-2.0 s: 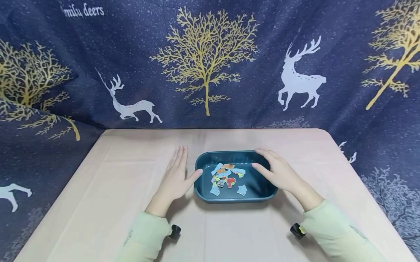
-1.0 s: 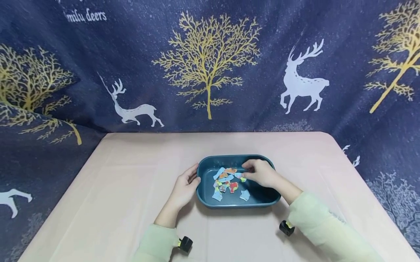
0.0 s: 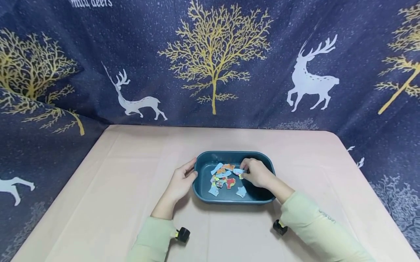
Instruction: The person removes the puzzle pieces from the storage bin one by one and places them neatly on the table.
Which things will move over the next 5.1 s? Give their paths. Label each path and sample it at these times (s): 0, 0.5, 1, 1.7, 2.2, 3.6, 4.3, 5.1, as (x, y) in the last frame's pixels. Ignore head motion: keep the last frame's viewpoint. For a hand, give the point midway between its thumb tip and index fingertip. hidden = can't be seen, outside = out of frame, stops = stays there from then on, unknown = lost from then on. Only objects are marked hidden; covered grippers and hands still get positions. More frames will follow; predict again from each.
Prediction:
dark teal storage bin: (234, 177) (235, 177) (236, 178) (230, 178) (229, 179) (225, 173) stops
blue and yellow puzzle piece: (239, 172) (239, 172) (242, 171) (251, 164) (262, 165) (279, 166) stops
left hand: (196, 165) (195, 165) (195, 166) (188, 165) (188, 166) (183, 163) stops
right hand: (241, 173) (242, 171) (245, 169) (255, 163) (266, 163) (283, 163) (282, 165) (288, 162)

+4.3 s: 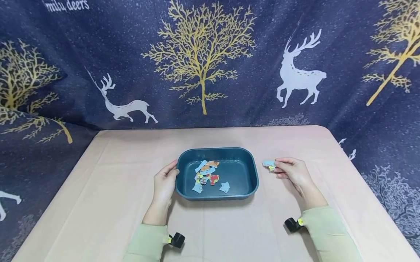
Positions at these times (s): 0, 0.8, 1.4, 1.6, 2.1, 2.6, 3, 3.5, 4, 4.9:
right hand: (274, 162) (281, 159) (281, 156) (279, 156) (272, 156) (265, 153) (258, 153) (247, 156) (233, 161) (218, 175)

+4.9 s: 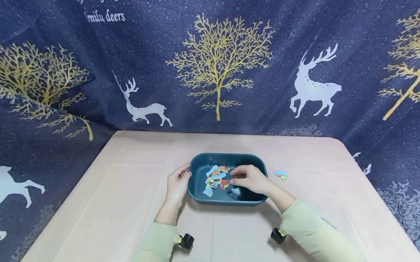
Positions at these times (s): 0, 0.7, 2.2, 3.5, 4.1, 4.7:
light blue puzzle piece: (234, 193) (234, 192) (237, 180) (265, 168) (274, 167) (286, 168)
right hand: (230, 179) (233, 190) (238, 179) (266, 168) (275, 167) (289, 167)

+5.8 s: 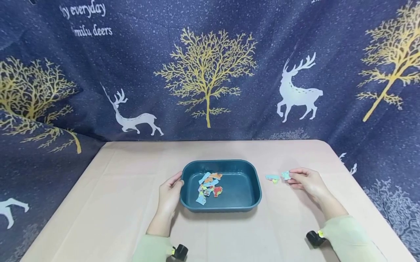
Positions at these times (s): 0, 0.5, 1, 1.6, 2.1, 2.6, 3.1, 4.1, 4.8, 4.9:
right hand: (289, 174) (289, 173) (291, 173) (295, 169) (288, 162) (275, 160) (261, 161) (230, 170) (219, 178) (219, 179)

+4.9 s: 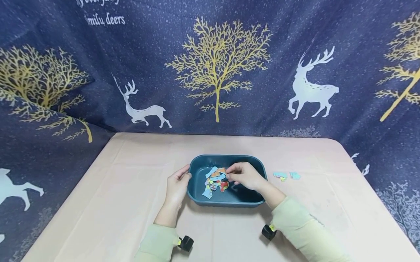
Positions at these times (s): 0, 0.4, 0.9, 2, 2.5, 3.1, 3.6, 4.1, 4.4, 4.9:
red puzzle piece: (224, 186) (224, 186) (224, 186) (236, 174) (247, 173) (252, 169) (259, 164) (270, 160) (276, 157) (290, 156)
right hand: (226, 175) (225, 180) (224, 185) (238, 173) (250, 172) (257, 167) (265, 163) (275, 158) (282, 156) (297, 154)

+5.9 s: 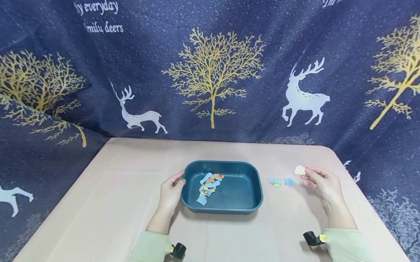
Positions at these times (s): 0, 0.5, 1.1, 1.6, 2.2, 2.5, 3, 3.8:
red puzzle piece: (300, 170) (301, 178) (296, 179) (299, 184) stops
right hand: (307, 170) (307, 175) (301, 177) (306, 181) (300, 175) (292, 174) (281, 170) (252, 166)

